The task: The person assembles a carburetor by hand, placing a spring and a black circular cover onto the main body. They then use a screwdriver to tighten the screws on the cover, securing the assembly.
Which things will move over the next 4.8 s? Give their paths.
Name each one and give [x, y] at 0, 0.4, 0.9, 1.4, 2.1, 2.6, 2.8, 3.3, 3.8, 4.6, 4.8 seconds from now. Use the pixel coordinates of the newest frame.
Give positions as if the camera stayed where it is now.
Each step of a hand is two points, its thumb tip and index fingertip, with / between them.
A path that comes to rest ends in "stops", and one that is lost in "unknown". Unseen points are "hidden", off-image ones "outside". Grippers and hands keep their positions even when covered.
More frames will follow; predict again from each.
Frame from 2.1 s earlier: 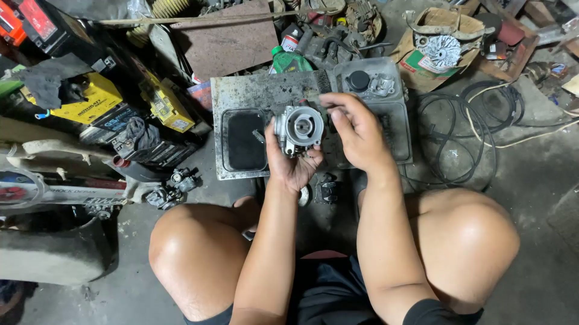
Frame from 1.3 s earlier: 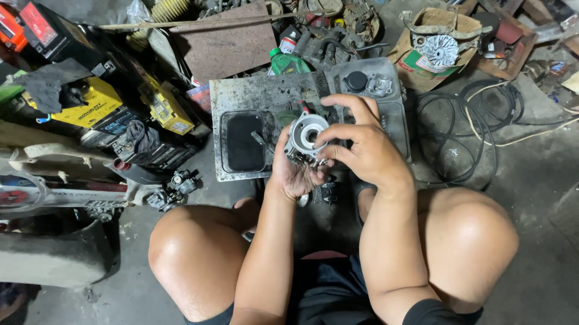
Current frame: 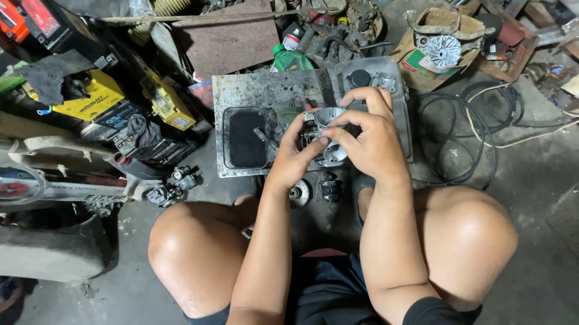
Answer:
silver carburetor body: [326, 134] [322, 135] [314, 138] [313, 135] [314, 137] [315, 137] [315, 136] [319, 139] [323, 140] [326, 144] [327, 145]
black diaphragm slide with needle: [384, 128] [384, 128] [384, 128] [378, 127] [373, 127] [375, 118] [380, 100] [398, 108] [389, 121] [337, 114] [335, 116]
left hand: [328, 141]/[321, 111] [325, 146]/[319, 121] [336, 164]/[310, 118] [335, 159]/[303, 106] [330, 162]/[304, 110] [331, 161]/[305, 108] [333, 162]/[306, 108] [336, 164]/[310, 108] [339, 165]/[314, 108] [343, 168]/[315, 105] [343, 168]/[316, 106]
right hand: [322, 128]/[331, 129] [316, 135]/[324, 134] [307, 146]/[314, 141] [346, 113]/[347, 106] [380, 123]/[380, 114] [385, 113]/[381, 113] [399, 98]/[393, 95] [415, 90]/[411, 91] [390, 111]/[403, 107] [357, 100]/[354, 101] [353, 104]/[353, 103]

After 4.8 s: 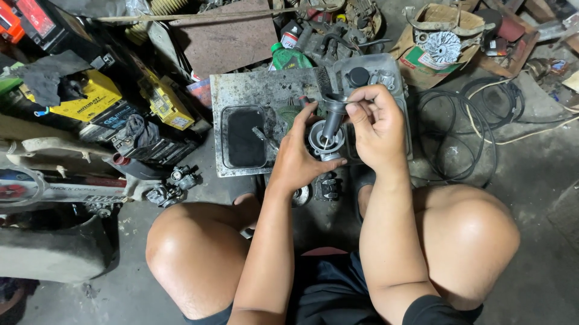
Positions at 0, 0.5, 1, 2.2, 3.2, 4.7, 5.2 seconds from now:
silver carburetor body: [326, 143] [326, 144] [322, 144] [316, 145] [309, 141] [307, 149] [307, 147]
black diaphragm slide with needle: [334, 114] [327, 117] [321, 118] [315, 137] [307, 128] [304, 134] [304, 133]
left hand: [342, 166]/[314, 103] [342, 170]/[314, 105] [337, 169]/[304, 100] [335, 168]/[302, 99] [331, 160]/[305, 111] [322, 147]/[306, 130] [322, 144]/[294, 113]
right hand: [352, 101]/[352, 100] [328, 111]/[331, 105] [329, 126]/[323, 115] [320, 144]/[318, 130] [350, 141]/[332, 103] [327, 165]/[313, 120] [324, 161]/[313, 111]

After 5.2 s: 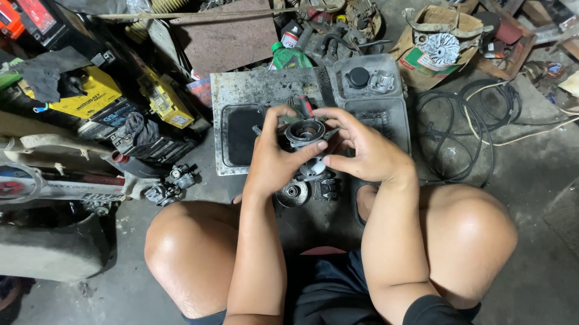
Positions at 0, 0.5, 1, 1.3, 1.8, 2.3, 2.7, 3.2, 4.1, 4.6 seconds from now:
silver carburetor body: [308, 146] [308, 136] [311, 139] [312, 138] [312, 140] [311, 141] [311, 144] [311, 145] [319, 143] [317, 139]
black diaphragm slide with needle: [305, 132] [309, 134] [313, 138] [314, 137] [314, 138] [313, 139] [313, 142] [313, 143] [321, 141] [319, 137]
metal coil spring: [374, 118] [374, 118] [374, 118] [374, 118] [374, 118] [368, 112] [342, 112] [343, 107] [334, 129] [321, 136]
left hand: [323, 143]/[295, 112] [326, 150]/[281, 101] [333, 155]/[294, 109] [330, 154]/[294, 115] [329, 157]/[294, 116] [328, 157]/[296, 116] [322, 159]/[295, 117] [324, 159]/[293, 119] [334, 156]/[302, 113] [329, 152]/[297, 108]
right hand: [325, 160]/[314, 110] [381, 112]/[390, 108] [376, 132]/[386, 126] [376, 139]/[388, 133] [376, 138]/[387, 129] [356, 109]/[359, 103] [331, 117]/[327, 99] [323, 120]/[326, 102] [322, 142]/[325, 123] [322, 161]/[328, 115]

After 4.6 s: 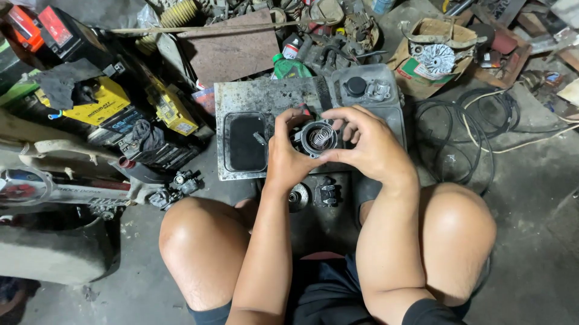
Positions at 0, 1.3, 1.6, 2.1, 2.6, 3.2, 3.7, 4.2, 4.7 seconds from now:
metal coil spring: [321, 137] [320, 145] [314, 143] [326, 149] [321, 147] [327, 142] [321, 131] [321, 134] [319, 139]
left hand: [329, 153]/[299, 111] [333, 148]/[293, 114] [331, 147]/[290, 117] [339, 148]/[299, 119] [335, 152]/[293, 121] [340, 159]/[297, 103] stops
right hand: [322, 161]/[328, 117] [318, 120]/[317, 103] [326, 107]/[320, 99] [320, 123]/[322, 117] [338, 115]/[337, 119] [356, 118]/[348, 116] [372, 117]/[363, 110] [405, 105]/[436, 72] [356, 112]/[354, 120]

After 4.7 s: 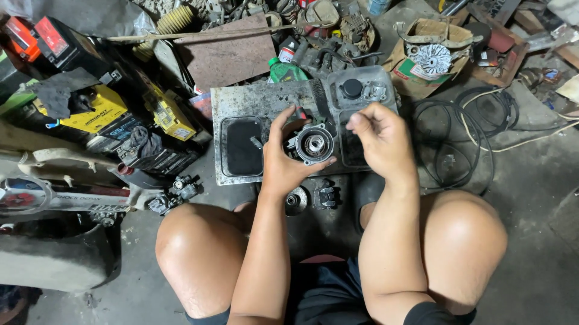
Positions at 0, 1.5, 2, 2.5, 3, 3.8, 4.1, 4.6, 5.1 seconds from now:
silver carburetor body: [313, 145] [300, 142] [309, 140] [330, 133] [331, 133] [325, 143] [325, 144] [329, 130] [301, 131]
black diaphragm slide with needle: [314, 144] [301, 140] [313, 134] [342, 119] [343, 119] [330, 137] [331, 140] [335, 120] [302, 128]
metal coil spring: [316, 144] [301, 135] [311, 130] [349, 106] [350, 108] [333, 133] [332, 136] [339, 109] [298, 124]
left hand: [334, 160]/[292, 105] [318, 156]/[294, 114] [274, 147]/[289, 102] [292, 135]/[301, 122] [293, 129]/[296, 126] [295, 130]/[290, 123] [290, 125]/[278, 107] [320, 159]/[304, 111] [323, 154]/[291, 113]
right hand: [352, 116]/[351, 124] [312, 176]/[306, 125] [313, 174]/[316, 114] [330, 162]/[342, 112] [334, 163]/[348, 121] [329, 177]/[331, 116] [329, 179]/[329, 117] [330, 163]/[341, 113] [303, 163]/[313, 105]

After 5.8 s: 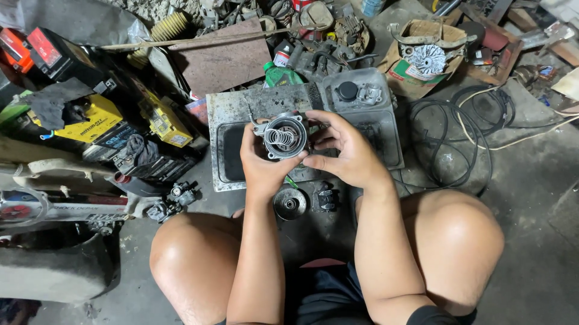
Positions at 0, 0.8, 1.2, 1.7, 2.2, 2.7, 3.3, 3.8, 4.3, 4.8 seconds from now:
silver carburetor body: [285, 138] [295, 137] [300, 140] [294, 141] [278, 137] [271, 137] [278, 137] [287, 135] [294, 134] [298, 135]
black diaphragm slide with needle: [285, 137] [298, 139] [305, 143] [298, 145] [280, 139] [273, 138] [281, 138] [291, 138] [297, 136] [302, 138]
metal coil spring: [280, 137] [301, 140] [308, 146] [302, 150] [279, 143] [272, 142] [282, 142] [293, 141] [300, 140] [305, 141]
left hand: [309, 154]/[273, 125] [318, 153]/[278, 125] [318, 154]/[284, 124] [316, 156]/[279, 126] [303, 153]/[261, 129] [295, 150]/[253, 131] [302, 153]/[260, 129] [306, 150]/[270, 123] [312, 151]/[278, 123] [316, 153]/[282, 124]
right hand: [301, 165]/[307, 115] [303, 176]/[304, 125] [324, 146]/[320, 107] [348, 109]/[349, 96] [311, 115]/[314, 99] [322, 111]/[335, 91] [363, 87]/[377, 72] [353, 86]/[362, 81] [345, 97]/[355, 77] [340, 95]/[356, 80]

